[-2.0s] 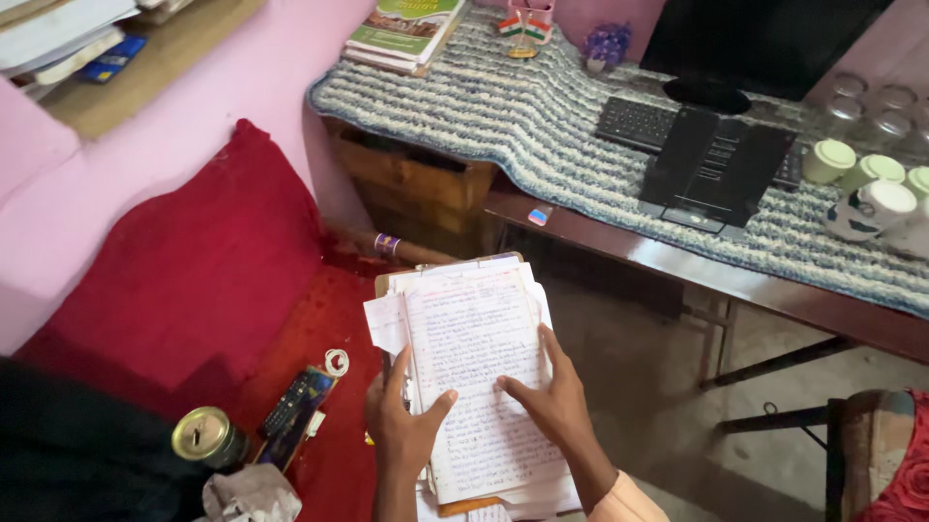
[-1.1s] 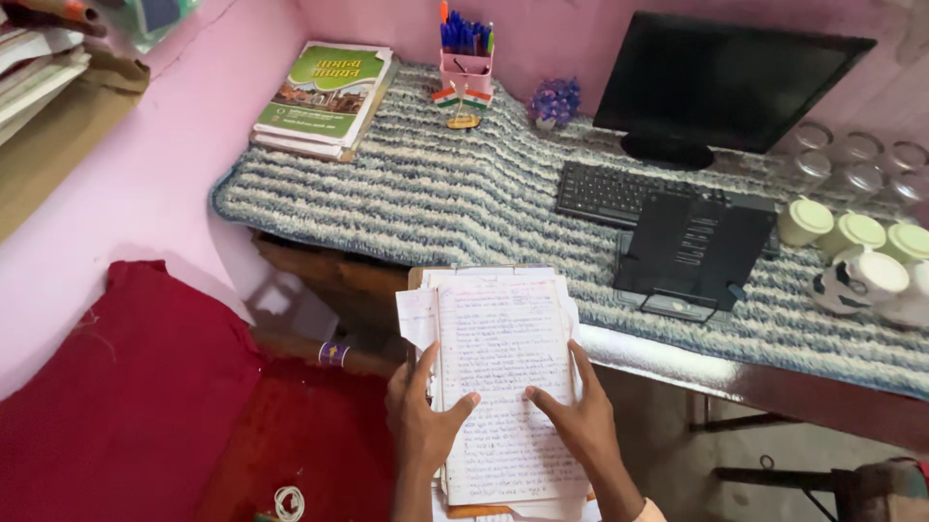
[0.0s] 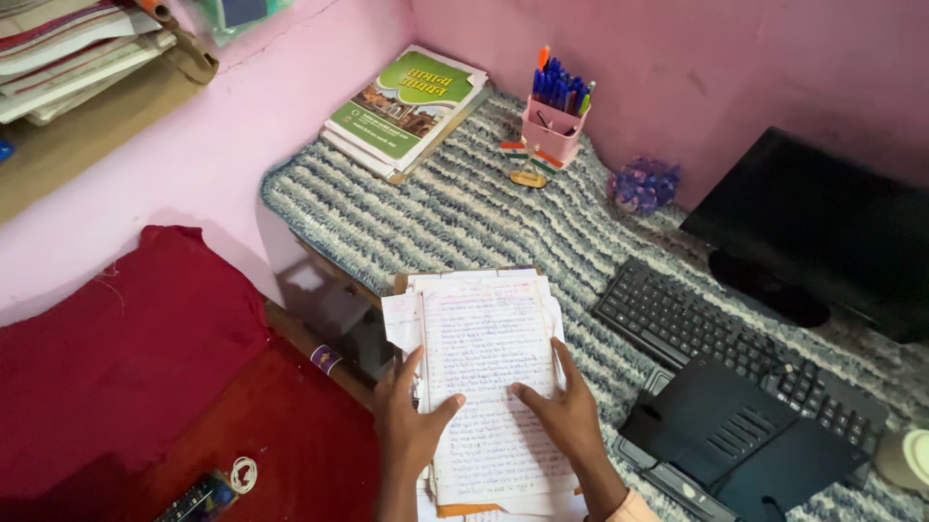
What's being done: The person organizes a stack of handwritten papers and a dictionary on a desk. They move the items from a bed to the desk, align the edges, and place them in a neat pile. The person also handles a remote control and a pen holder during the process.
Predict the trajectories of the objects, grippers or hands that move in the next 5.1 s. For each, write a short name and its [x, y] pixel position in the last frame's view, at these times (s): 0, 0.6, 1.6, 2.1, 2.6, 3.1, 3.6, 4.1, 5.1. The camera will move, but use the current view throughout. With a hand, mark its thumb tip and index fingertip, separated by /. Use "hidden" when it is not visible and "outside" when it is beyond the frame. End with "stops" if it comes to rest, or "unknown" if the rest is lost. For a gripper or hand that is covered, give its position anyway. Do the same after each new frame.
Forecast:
stack of handwritten papers: [491, 390] [482, 333] [428, 222] [402, 127] [403, 101] [409, 97] [414, 96] [419, 96] [409, 80]
left hand: [459, 403]/[418, 350] [452, 341]/[421, 295] [403, 224]/[388, 187] [380, 116]/[379, 85] [382, 92]/[381, 68] [391, 86]/[392, 66] [394, 85]/[393, 62] [389, 101]/[372, 82] [412, 160]/[406, 112]
right hand: [516, 390]/[556, 343] [508, 341]/[547, 301] [445, 247]/[498, 213] [414, 163]/[468, 132] [409, 120]/[461, 94] [415, 118]/[464, 99] [413, 114]/[463, 93] [418, 120]/[466, 95] [422, 125]/[458, 97]

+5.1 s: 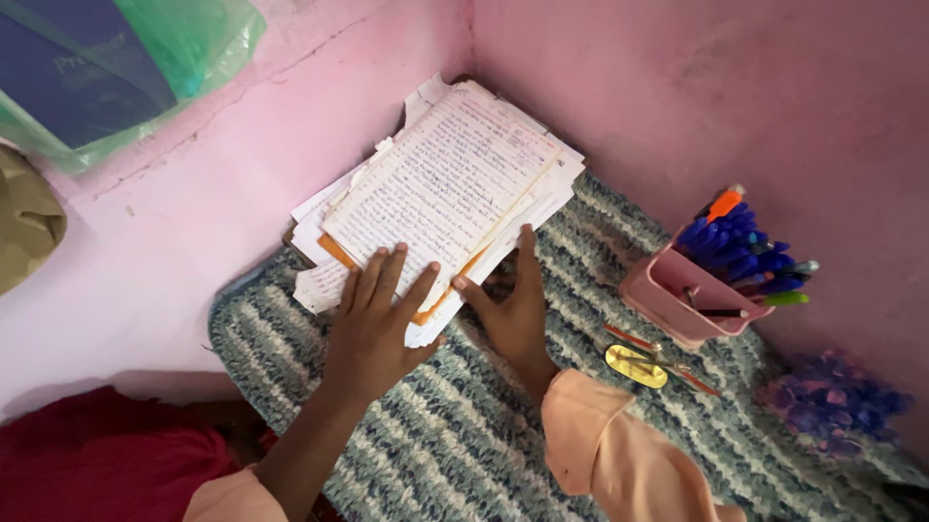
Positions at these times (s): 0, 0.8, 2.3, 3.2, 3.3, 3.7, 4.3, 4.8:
stack of handwritten papers: [443, 196] [443, 188] [460, 179] [452, 196] [460, 195] [456, 191] [468, 181] [468, 179]
left hand: [438, 337]/[434, 266] [435, 327]/[441, 259] [455, 327]/[355, 261] [434, 310]/[359, 274] [433, 311]/[363, 272] [441, 311]/[364, 267] stops
right hand: [459, 281]/[526, 224] [467, 298]/[510, 238] [458, 299]/[505, 230] [453, 301]/[501, 242] [454, 293]/[503, 244] [454, 293]/[503, 241] [456, 302]/[506, 235] [454, 303]/[503, 235]

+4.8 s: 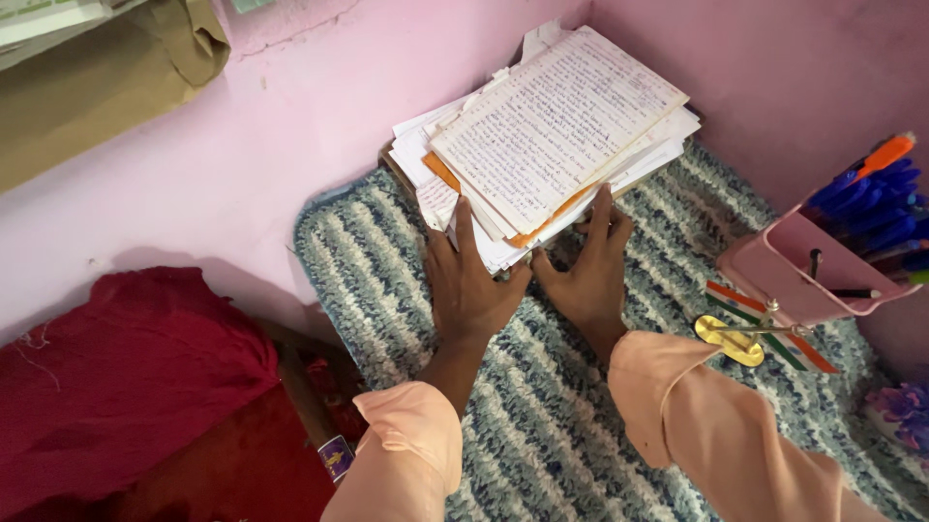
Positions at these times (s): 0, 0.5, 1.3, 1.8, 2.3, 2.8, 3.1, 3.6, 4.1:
left hand: [521, 264]/[457, 197] [521, 262]/[456, 195] [524, 258]/[450, 193] [495, 277]/[441, 199] [496, 437]/[456, 367] outside outside outside outside
right hand: [537, 252]/[610, 185] [532, 252]/[610, 185] [529, 249]/[604, 186] [517, 287]/[576, 212] [521, 450]/[543, 385] outside outside outside outside

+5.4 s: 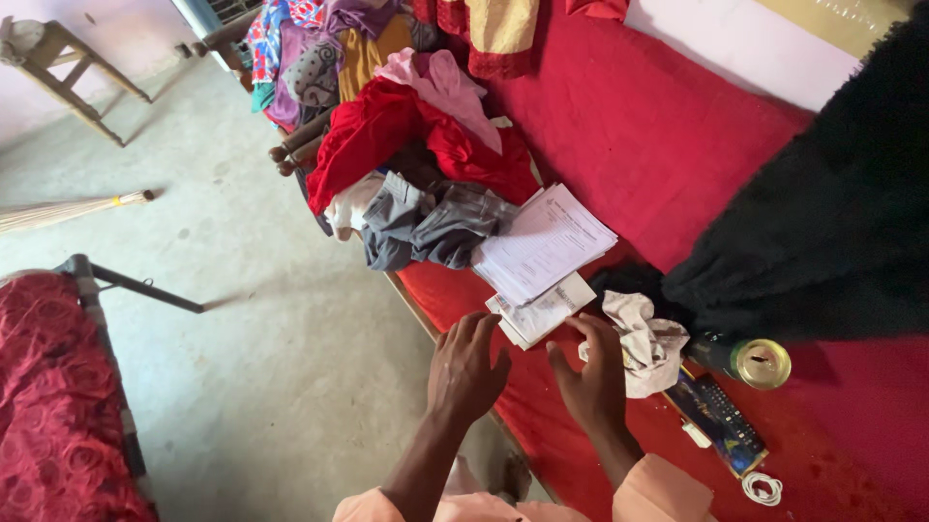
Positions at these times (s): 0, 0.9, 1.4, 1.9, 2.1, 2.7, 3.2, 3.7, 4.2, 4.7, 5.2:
stack of printed forms: [543, 244] [543, 244] [543, 244] [543, 244] [543, 244] [543, 244] [543, 244] [549, 255] [546, 256] [547, 267] [547, 267]
left hand: [504, 351]/[494, 315] [465, 246]/[470, 219] [478, 246]/[484, 223] [497, 240]/[505, 215] [506, 237]/[514, 210] [511, 227]/[525, 204] [529, 226]/[544, 204] [528, 230]/[544, 197] [535, 228]/[542, 190] [527, 246]/[541, 209] [533, 242]/[531, 204]
right hand: [551, 346]/[571, 318] [512, 271]/[536, 257] [518, 267]/[545, 255] [526, 260]/[554, 246] [529, 257]/[557, 243] [529, 250]/[562, 242] [530, 258]/[572, 254] [531, 265]/[583, 256] [531, 266]/[583, 256] [538, 268]/[588, 259] [538, 278]/[590, 267]

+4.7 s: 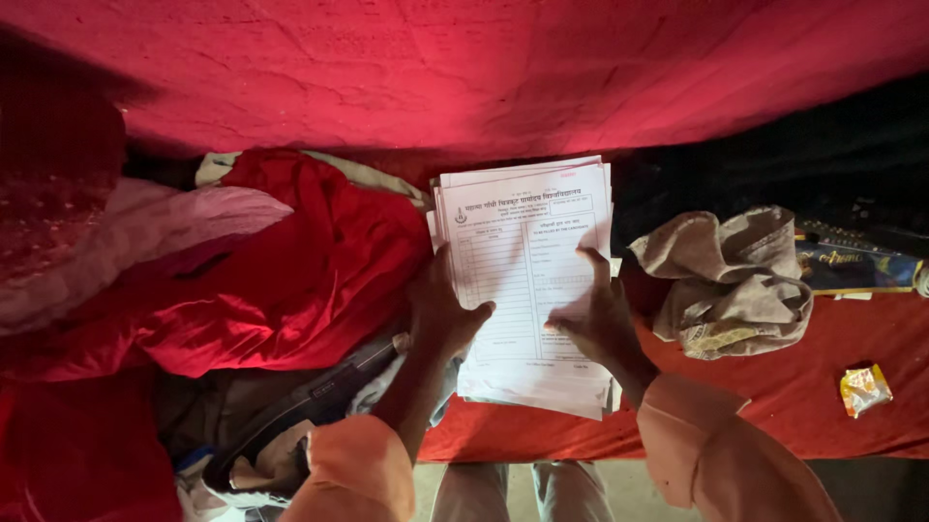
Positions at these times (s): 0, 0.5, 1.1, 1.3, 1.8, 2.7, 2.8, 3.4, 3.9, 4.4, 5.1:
stack of printed forms: [527, 284] [526, 282] [526, 284] [541, 301] [621, 357] outside outside outside outside outside outside
left hand: [491, 306]/[444, 242] [493, 298]/[427, 254] [487, 312]/[432, 270] [505, 330]/[473, 303] [545, 367]/[487, 315] outside outside outside outside outside outside
right hand: [543, 324]/[581, 246] [548, 325]/[585, 243] [548, 324]/[579, 243] [569, 341]/[603, 260] [645, 390]/[711, 303] outside outside outside outside outside outside

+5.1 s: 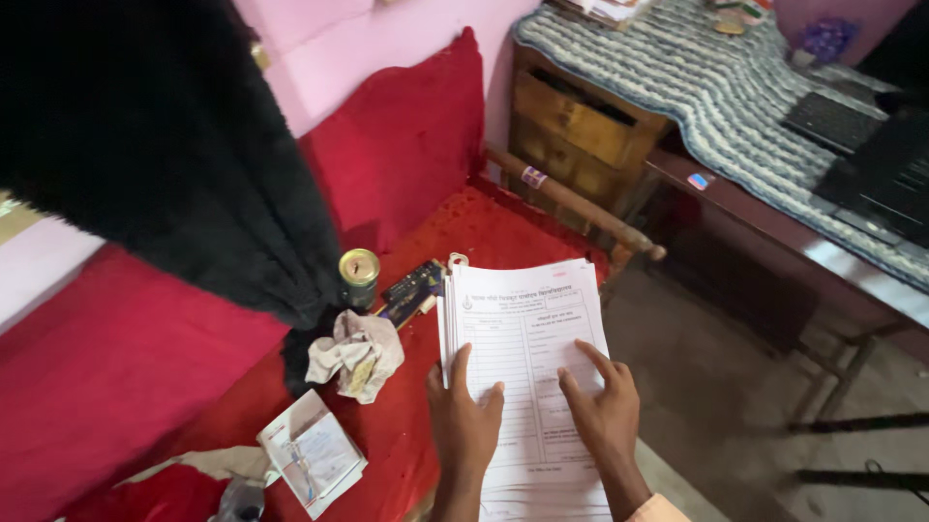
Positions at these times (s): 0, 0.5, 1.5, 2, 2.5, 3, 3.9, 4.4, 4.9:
stack of printed forms: [528, 386] [586, 353] [660, 245] [768, 167] [800, 140] [803, 99] [743, 23] [738, 5] [719, 16]
left hand: [500, 387]/[461, 345] [556, 351]/[527, 305] [629, 239]/[612, 191] [724, 164]/[716, 124] [753, 137]/[739, 104] [761, 94]/[750, 66] [706, 9]/outside outside [671, 6]/outside
right hand: [563, 375]/[582, 345] [622, 348]/[647, 322] [689, 251]/[724, 231] [805, 166]/[835, 148] [832, 137]/[857, 120] [829, 101]/[854, 84] [752, 35]/[794, 10] [743, 22]/outside [723, 34]/[775, 13]

